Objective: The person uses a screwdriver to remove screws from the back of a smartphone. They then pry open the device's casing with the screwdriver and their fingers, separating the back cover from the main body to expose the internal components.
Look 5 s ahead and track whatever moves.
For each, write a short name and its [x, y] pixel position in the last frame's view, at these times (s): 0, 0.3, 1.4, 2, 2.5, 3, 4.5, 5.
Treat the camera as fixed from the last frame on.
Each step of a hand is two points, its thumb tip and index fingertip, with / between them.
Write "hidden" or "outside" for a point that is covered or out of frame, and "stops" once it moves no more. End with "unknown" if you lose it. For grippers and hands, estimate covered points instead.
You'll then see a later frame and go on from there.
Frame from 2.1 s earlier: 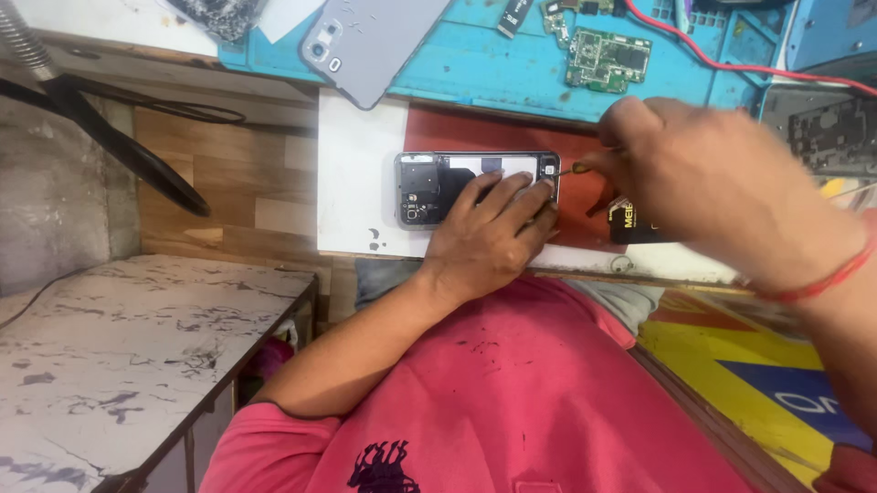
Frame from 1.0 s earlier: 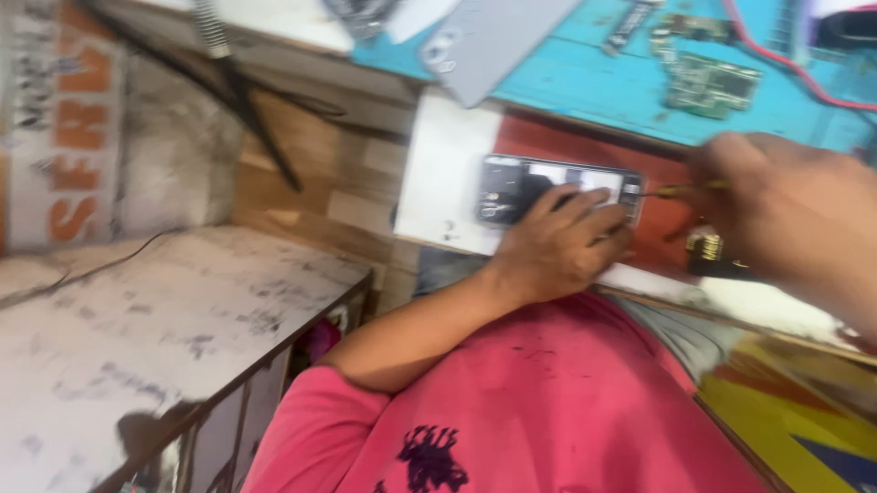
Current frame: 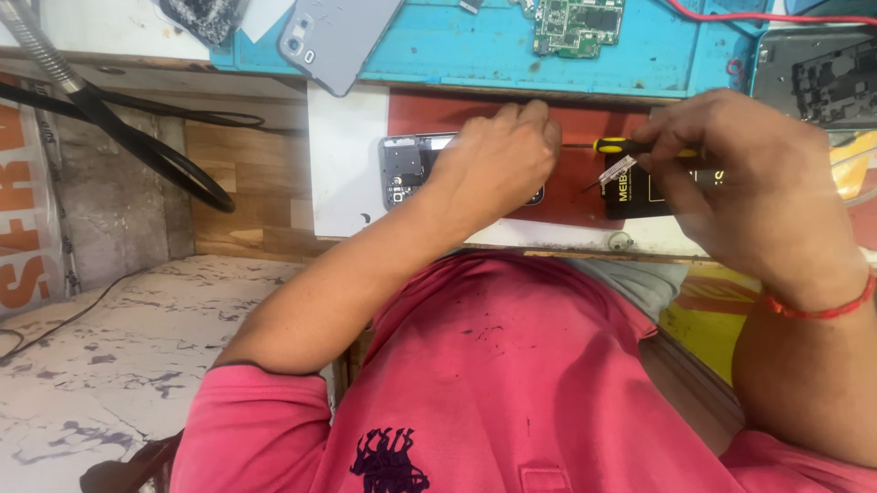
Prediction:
yellow and black screwdriver: [634, 145] [599, 175] [567, 162] [560, 159] [559, 159] [575, 154] [596, 200] [568, 182]
left hand: [526, 149]/[525, 146] [523, 154]/[519, 140] [298, 28]/[291, 26] [510, 212]/[523, 195] [514, 214]/[527, 196] [519, 169]/[523, 162] [288, 30]/[278, 19] unknown
right hand: [660, 168]/[668, 151] [615, 189]/[624, 176] [587, 192]/[580, 166] [583, 179]/[579, 144] [584, 170]/[577, 152] [596, 180]/[593, 155] [596, 214]/[612, 196] [581, 201]/[592, 175]

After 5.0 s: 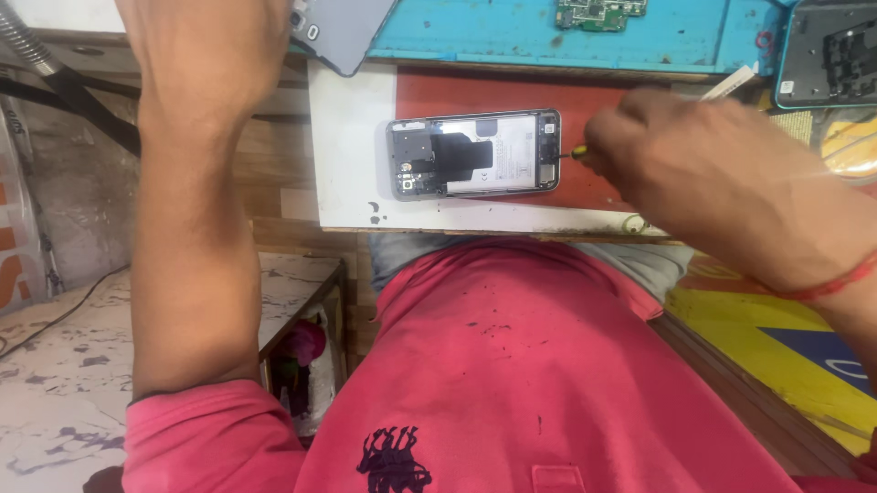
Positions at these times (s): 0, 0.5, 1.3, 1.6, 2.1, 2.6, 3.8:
yellow and black screwdriver: [596, 152] [594, 137] [588, 146] [598, 139] [596, 141] [673, 122] [670, 158]
right hand: [611, 172]/[622, 144] [619, 161]/[603, 135] [618, 155]/[614, 122] [618, 162]/[622, 120] [624, 156]/[613, 134] [690, 129]/[712, 105] [683, 167]/[719, 157]

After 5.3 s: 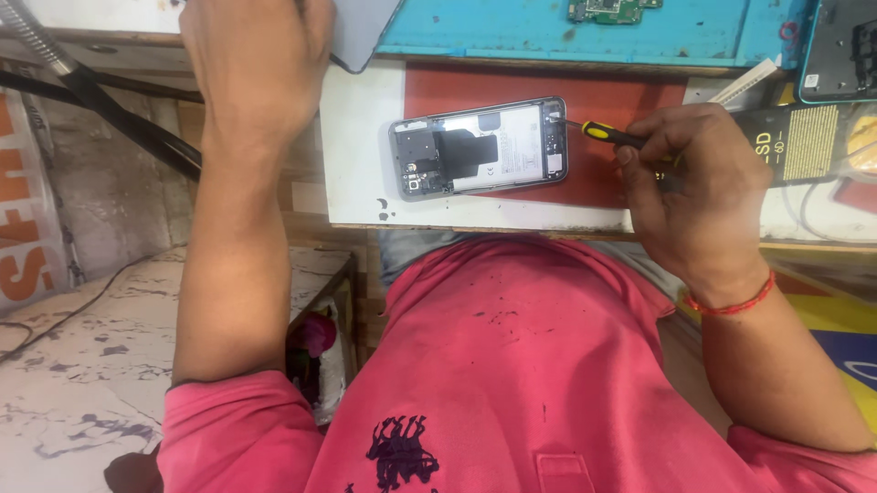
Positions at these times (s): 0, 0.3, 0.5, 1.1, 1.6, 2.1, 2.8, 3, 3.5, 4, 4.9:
yellow and black screwdriver: [621, 137] [614, 135] [613, 136] [594, 115] [601, 110] [589, 106] [583, 103] [591, 90] [592, 91] [664, 112] [635, 197]
right hand: [626, 143]/[653, 148] [622, 145]/[644, 146] [622, 146]/[643, 145] [608, 131]/[624, 114] [638, 158]/[618, 108] [619, 136]/[605, 103] [611, 148]/[593, 88] [605, 135]/[606, 78] [627, 133]/[598, 83] [682, 126]/[709, 101] [650, 225]/[662, 209]

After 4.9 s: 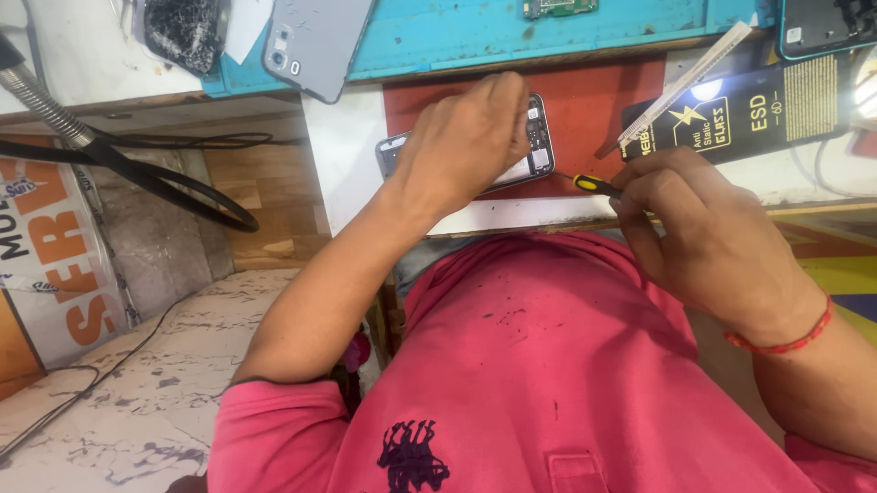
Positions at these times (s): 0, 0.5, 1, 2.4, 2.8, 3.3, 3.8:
opened smartphone body: [465, 149] [451, 163] [451, 163] [441, 164] [433, 162] [431, 164] [429, 169]
yellow and black screwdriver: [608, 190] [571, 186] [562, 179] [542, 175] [539, 164] [540, 169] [652, 175]
left hand: [514, 117]/[505, 104] [284, 40]/[267, 39] [329, 70]/[319, 58] [506, 194]/[501, 168] [502, 190]/[501, 170] [494, 185]/[505, 176] [504, 192]/[496, 193]
right hand: [629, 216]/[635, 200] [588, 207]/[576, 185] [579, 205]/[579, 182] [568, 185]/[550, 151] [555, 173]/[551, 146] [563, 175]/[553, 160] [675, 186]/[717, 168]

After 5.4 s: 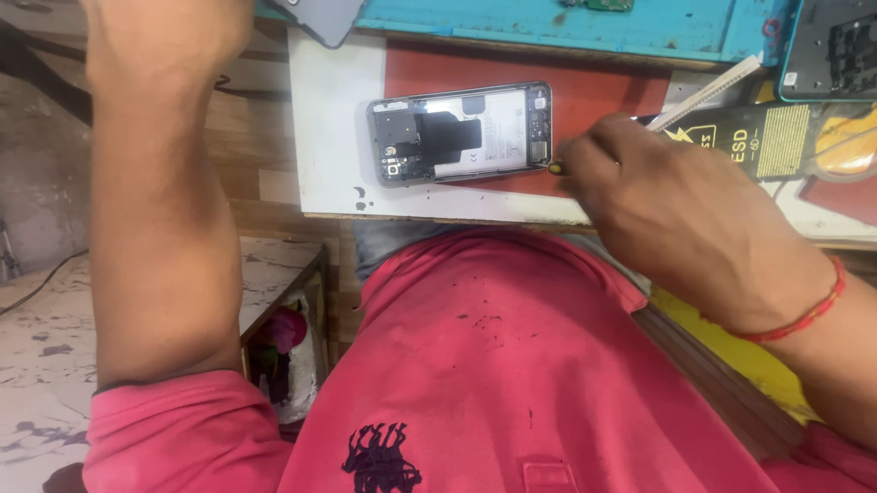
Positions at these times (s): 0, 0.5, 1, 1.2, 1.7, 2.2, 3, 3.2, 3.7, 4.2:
yellow and black screwdriver: [573, 168] [569, 177] [583, 164] [574, 156] [572, 146] [557, 157] [557, 152] [562, 152] [570, 149] [658, 172]
right hand: [596, 200]/[595, 174] [580, 194]/[590, 185] [624, 192]/[596, 169] [617, 180]/[596, 159] [594, 165]/[598, 142] [605, 181]/[582, 156] [601, 167]/[590, 131] [594, 170]/[584, 123] [602, 173]/[591, 148] [659, 188]/[696, 175]

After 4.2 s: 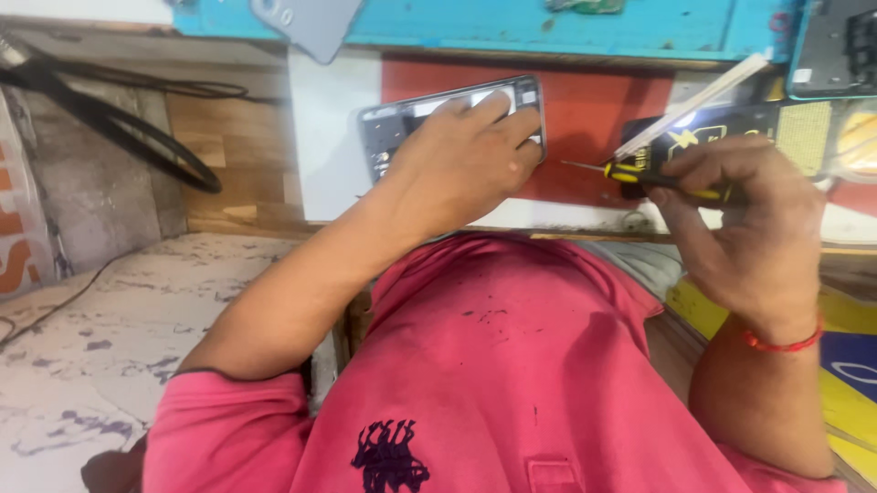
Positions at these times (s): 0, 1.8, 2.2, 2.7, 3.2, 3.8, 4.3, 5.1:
opened smartphone body: [454, 137] [437, 139] [443, 138] [460, 137] [510, 150] [429, 143] [431, 129] [450, 141]
yellow and black screwdriver: [647, 178] [609, 139] [562, 133] [539, 129] stops
left hand: [514, 163]/[515, 158] [367, 70]/[333, 68] [411, 201]/[391, 120] [397, 182]/[414, 150] [429, 222]/[459, 213] [477, 172]/[445, 133] [497, 162]/[444, 117] [508, 171]/[450, 136]
right hand: [658, 192]/[694, 178] [633, 175]/[620, 167] [577, 183]/[582, 178] [536, 205]/[551, 174] [485, 249]/[490, 198] [527, 202]/[521, 179] [525, 193]/[517, 173] [529, 201]/[523, 186]

